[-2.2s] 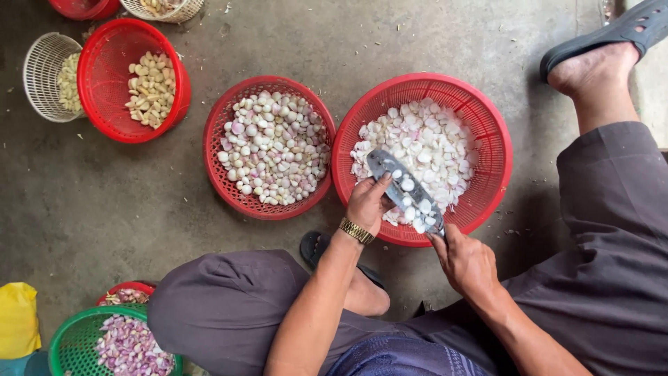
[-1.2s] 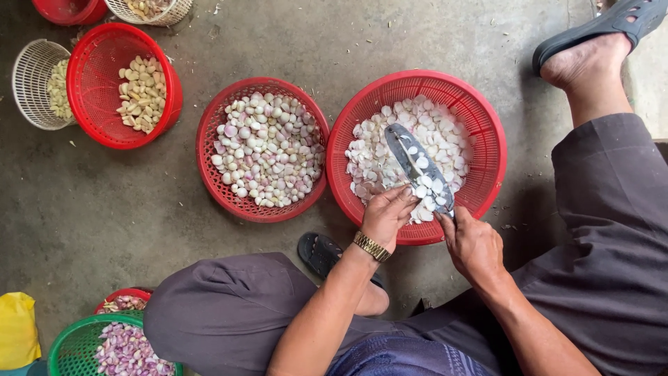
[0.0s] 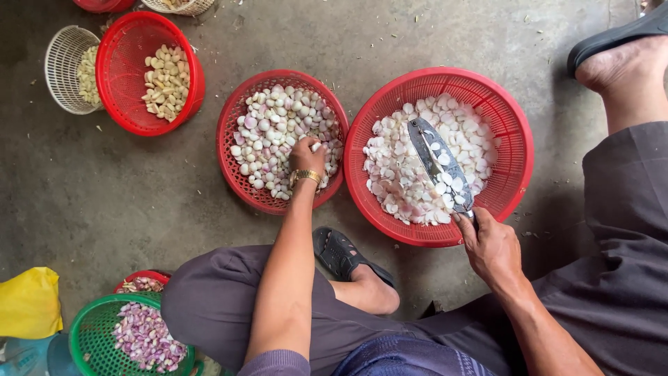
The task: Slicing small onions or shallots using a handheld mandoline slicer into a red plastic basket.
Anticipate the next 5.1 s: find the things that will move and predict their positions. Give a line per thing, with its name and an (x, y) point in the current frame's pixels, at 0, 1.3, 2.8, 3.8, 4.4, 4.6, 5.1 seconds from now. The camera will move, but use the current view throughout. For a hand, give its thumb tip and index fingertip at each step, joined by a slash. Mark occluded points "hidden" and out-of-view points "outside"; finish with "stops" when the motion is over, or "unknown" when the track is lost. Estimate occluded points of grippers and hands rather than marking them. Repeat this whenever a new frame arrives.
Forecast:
black handheld mandoline slicer: (441, 167) (420, 176) (420, 184) (448, 156) (461, 145) (440, 167) (438, 170)
small peeled shallot: (315, 146) (406, 188) (401, 177) (414, 179) hidden hidden hidden
left hand: (321, 148)/(318, 144) (402, 181)/(411, 178) (399, 165)/(402, 172) (402, 173)/(412, 170) (383, 174)/(380, 183) (375, 207)/(374, 182) (176, 283)/(206, 265)
right hand: (457, 216)/(465, 221) (443, 224)/(457, 233) (444, 230)/(460, 238) (464, 209)/(477, 216) (476, 204)/(488, 200) (471, 211)/(483, 196) (471, 218)/(480, 197)

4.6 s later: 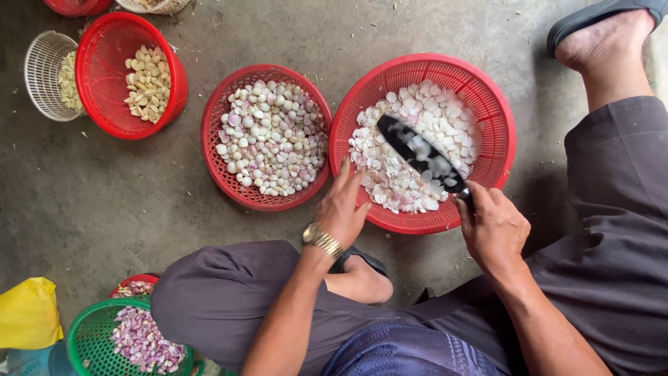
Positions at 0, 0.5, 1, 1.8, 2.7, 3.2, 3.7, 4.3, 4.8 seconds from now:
black handheld mandoline slicer: (425, 158) (423, 160) (420, 162) (418, 175) (417, 174) (412, 178) (421, 169) (411, 172) (410, 183)
left hand: (362, 201)/(360, 176) (166, 288)/(196, 268) outside/(212, 367) (165, 355)/(162, 366) (292, 148)/(293, 140) (274, 148)/(278, 144) (357, 162)/(365, 157) (384, 174)/(398, 181) (382, 163)/(390, 175)
right hand: (457, 199)/(468, 184) (457, 206)/(465, 185) (454, 214)/(461, 189) (459, 222)/(457, 195) (450, 230)/(460, 205) (436, 229)/(446, 220) (439, 227)/(446, 225) (434, 219)/(450, 229) (435, 227)/(452, 237)

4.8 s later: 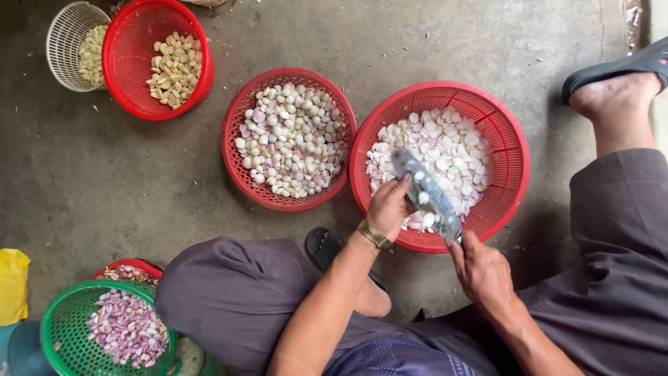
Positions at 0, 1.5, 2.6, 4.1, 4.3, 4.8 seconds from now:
black handheld mandoline slicer: (429, 196) (441, 182) (423, 192) (438, 184) (435, 192) (446, 180)
left hand: (409, 172)/(415, 185) (335, 164)/(339, 158) (394, 172)/(398, 169) (426, 173)/(425, 183) (421, 174)/(418, 182) (412, 207)/(418, 202)
right hand: (450, 242)/(464, 254) (456, 231)/(466, 237) (448, 240)/(457, 243) (456, 235)/(468, 243) (457, 239)/(469, 246) (471, 227)/(481, 211)

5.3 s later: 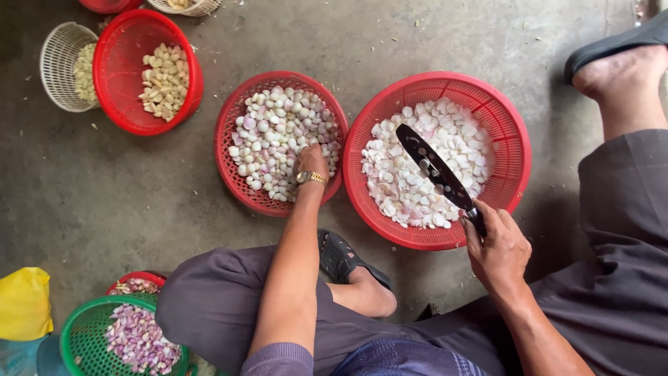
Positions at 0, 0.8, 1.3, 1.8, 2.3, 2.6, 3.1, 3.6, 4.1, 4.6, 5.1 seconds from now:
black handheld mandoline slicer: (436, 169) (433, 178) (420, 190) (435, 176) (425, 194) (433, 184) (427, 190) (428, 193) (427, 191) (442, 171) (441, 167)
small peeled shallot: hidden (380, 161) (396, 179) (422, 185) (406, 187) (419, 189) (408, 188) (409, 186) (410, 186) hidden hidden
left hand: (323, 157)/(319, 152) (372, 152)/(383, 154) (395, 161)/(398, 172) (420, 176)/(424, 186) (411, 171)/(409, 181) (417, 175)/(421, 190) (411, 169)/(410, 186) (409, 169)/(407, 179) (407, 172)/(411, 181) (423, 187)/(424, 191) (449, 187)/(446, 184)
right hand: (464, 220)/(475, 203) (448, 226)/(457, 226) (445, 235)/(457, 234) (452, 225)/(465, 235) (448, 237)/(462, 245) (452, 229)/(465, 237) (450, 237)/(463, 244) (450, 240)/(462, 247) (449, 238)/(463, 246) (463, 220)/(475, 212) (465, 219)/(477, 200)

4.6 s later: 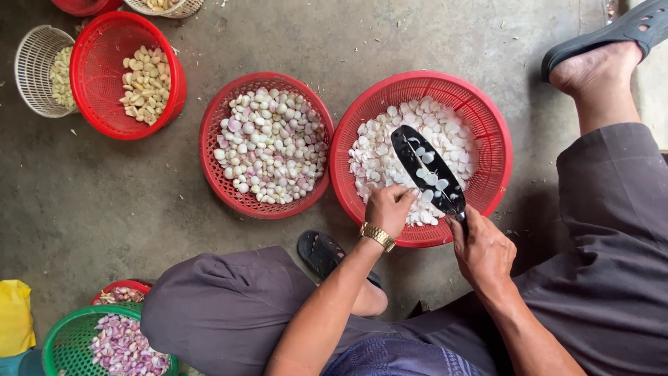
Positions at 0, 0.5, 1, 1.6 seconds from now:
black handheld mandoline slicer: (429, 173) (428, 169) (437, 165) (442, 158)
left hand: (411, 190)/(412, 194) (436, 189)/(433, 186) (428, 193)/(429, 191) (394, 188)/(398, 183)
right hand: (451, 222)/(462, 213) (453, 220)/(464, 201) (457, 218)/(468, 199) (465, 219)/(478, 194)

